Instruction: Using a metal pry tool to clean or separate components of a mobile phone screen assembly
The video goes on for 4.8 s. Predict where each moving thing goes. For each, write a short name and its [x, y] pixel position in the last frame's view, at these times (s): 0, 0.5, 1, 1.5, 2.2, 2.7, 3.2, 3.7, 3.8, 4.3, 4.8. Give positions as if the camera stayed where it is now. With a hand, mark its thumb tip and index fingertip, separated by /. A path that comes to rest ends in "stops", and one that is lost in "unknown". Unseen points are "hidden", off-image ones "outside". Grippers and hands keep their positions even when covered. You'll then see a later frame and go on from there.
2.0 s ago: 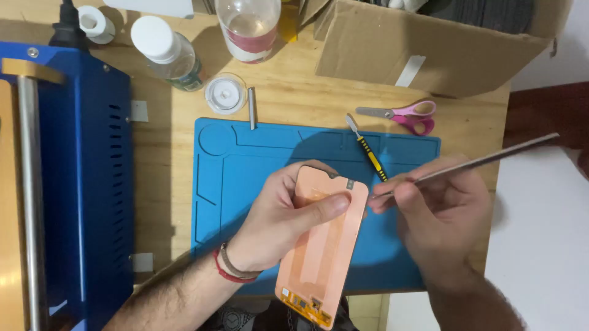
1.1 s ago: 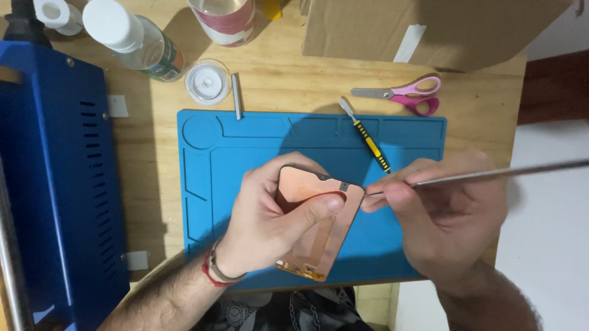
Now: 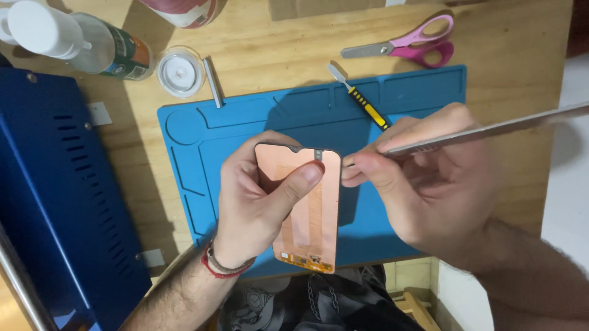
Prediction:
long silver metal blade tool: [467, 136] [460, 157] [457, 179] [453, 213] [450, 174] [457, 177] [457, 164] [461, 153] stops
left hand: [318, 169]/[302, 158] [315, 170]/[301, 159] [318, 186]/[313, 176] [320, 190]/[316, 179] [326, 186]/[311, 176] [323, 182]/[304, 175] [321, 176]/[303, 171] [321, 174]/[301, 166] [315, 170]/[296, 162] [310, 168]/[291, 157] [316, 174]/[300, 163]
right hand: [356, 156]/[386, 150] [354, 163]/[389, 155] [379, 182]/[403, 170] [378, 198]/[406, 184] [377, 160]/[399, 161] [374, 164]/[394, 160] [362, 162]/[384, 163] [360, 156]/[383, 151] [354, 165]/[386, 152] [352, 169]/[374, 161] [360, 158]/[389, 149]

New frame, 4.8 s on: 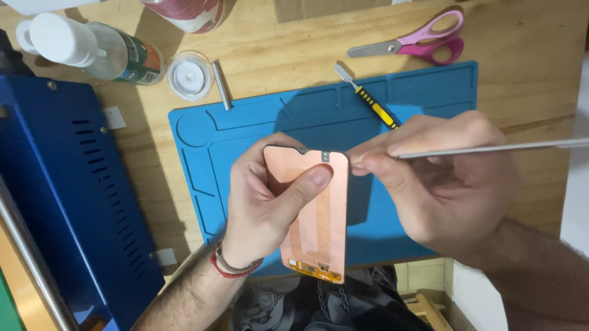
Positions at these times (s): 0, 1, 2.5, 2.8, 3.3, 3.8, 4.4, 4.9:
copper-backed phone screen: [310, 213] [297, 203] [299, 185] [311, 199] [302, 196] [286, 186] [276, 180] [234, 160]
long silver metal blade tool: [471, 150] [459, 166] [456, 150] [465, 138] [458, 151] [449, 161] [435, 171] [405, 174]
left hand: [325, 173]/[309, 163] [306, 161]/[288, 151] [313, 168]/[298, 150] [328, 180]/[313, 150] [319, 172]/[312, 145] [297, 158]/[288, 135] [283, 148]/[273, 136] [228, 130]/[220, 107]
right hand: [369, 158]/[399, 148] [339, 189]/[367, 177] [356, 168]/[383, 157] [376, 149]/[415, 142] [364, 161]/[398, 150] [342, 183]/[362, 178] [332, 191]/[340, 199] [316, 224]/[328, 226]

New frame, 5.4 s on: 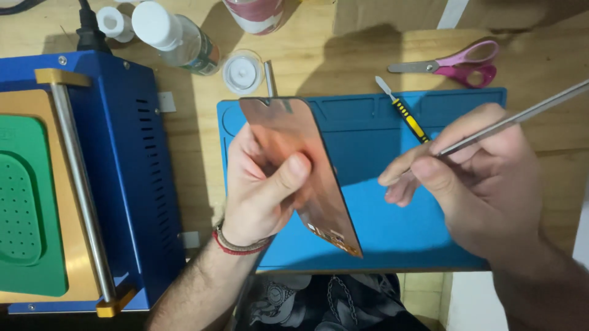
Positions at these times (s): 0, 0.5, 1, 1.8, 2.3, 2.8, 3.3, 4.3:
copper-backed phone screen: [304, 170] [308, 185] [287, 168] [348, 191] [287, 176] [249, 206] [331, 199] [339, 233]
long silver metal blade tool: [488, 131] [493, 142] [406, 200] [453, 168] [447, 150] [389, 165] [588, 120] [498, 186]
thin black adhesive strip: hidden hidden hidden hidden hidden [357, 156] [357, 152] [358, 143]
left hand: [299, 161]/[295, 141] [330, 204]/[336, 192] [313, 170]/[303, 166] [364, 195]/[351, 168] [281, 157]/[265, 129] [225, 172]/[235, 158] [353, 180]/[355, 149] [364, 183]/[365, 180]
right hand: [420, 161]/[436, 151] [423, 166]/[421, 163] [371, 180]/[375, 187] [393, 183]/[383, 142] [396, 160]/[386, 160] [366, 173]/[409, 176] outside/[521, 127] [435, 182]/[417, 168]

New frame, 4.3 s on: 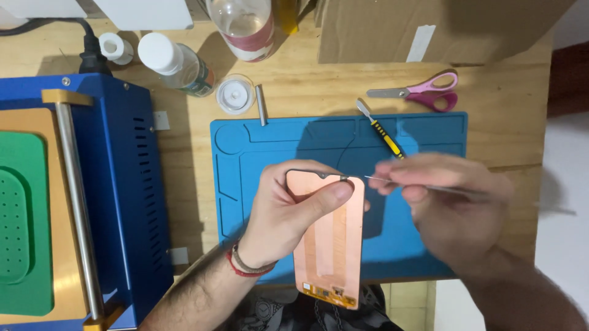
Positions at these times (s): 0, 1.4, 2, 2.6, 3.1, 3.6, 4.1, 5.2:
copper-backed phone screen: [327, 237] [328, 249] [332, 249] [332, 251] [337, 253] [334, 248] stops
long silver metal blade tool: [460, 192] [419, 268] [419, 270] [417, 269] [420, 270] [480, 213] [466, 267] [466, 267]
left hand: [348, 191]/[349, 189] [349, 195]/[346, 197] [350, 195]/[346, 201] [351, 196]/[345, 203] [361, 204]/[356, 208] [351, 203]/[347, 204] [354, 210]/[347, 207] [356, 211]/[349, 212]
right hand: [409, 189]/[394, 178] [391, 233]/[398, 237] [390, 233]/[401, 237] [392, 229]/[402, 238] [390, 225]/[396, 229] [417, 205]/[407, 199] [405, 241]/[411, 230] [412, 244]/[423, 235]

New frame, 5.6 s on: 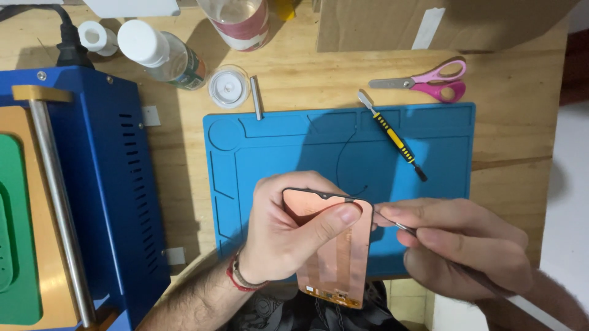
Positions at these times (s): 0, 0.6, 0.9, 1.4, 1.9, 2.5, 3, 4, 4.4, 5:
copper-backed phone screen: [330, 248] [330, 246] [328, 247] [326, 246] [325, 241] [331, 239] [325, 251] [320, 253] stops
long silver metal blade tool: [474, 273] [466, 269] [465, 272] [463, 274] [460, 272] [471, 169] [456, 156] [443, 161] [441, 158] [437, 157]
left hand: [354, 211]/[347, 211] [355, 206]/[346, 208] [353, 206]/[344, 209] [354, 206]/[343, 209] [356, 208]/[345, 209] [371, 229]/[355, 229] [375, 243]/[376, 237] [373, 244]/[345, 253] [373, 241]/[350, 250] [372, 241]/[327, 249]
right hand: [411, 239]/[422, 231] [404, 227]/[414, 224] [403, 229]/[414, 227] [401, 229]/[414, 226] [398, 222]/[411, 222] [419, 183]/[396, 185] [379, 196]/[375, 196] [367, 204]/[381, 193] stops

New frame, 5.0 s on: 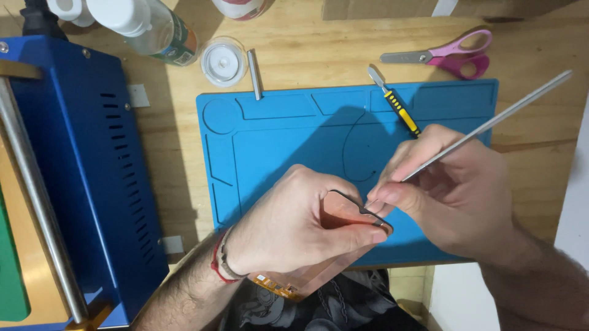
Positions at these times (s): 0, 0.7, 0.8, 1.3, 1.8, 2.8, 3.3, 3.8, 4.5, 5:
copper-backed phone screen: [324, 246] [325, 242] [324, 241] [322, 242] [321, 242] [322, 240] [324, 239] [326, 236] [331, 233] [338, 221]
long silver metal blade tool: [466, 140] [457, 138] [451, 140] [446, 140] [440, 140] [444, 135] [448, 135] [455, 134] [462, 135] [482, 126]
left hand: [387, 234]/[336, 241] [384, 230]/[371, 232] [382, 229]/[374, 227] [382, 228]/[366, 234] [381, 230]/[356, 235] [379, 230]/[372, 230] [377, 226]/[352, 231] [376, 223]/[350, 228] [376, 223]/[358, 221] [375, 203]/[360, 196]
right hand: [380, 192]/[397, 180] [372, 187]/[387, 183] [368, 186]/[384, 183] [366, 192]/[382, 185] [363, 195]/[378, 190] [370, 188]/[382, 190] [369, 187]/[387, 182] [378, 188]/[395, 186] [387, 194]/[406, 189] [398, 181]/[418, 176]

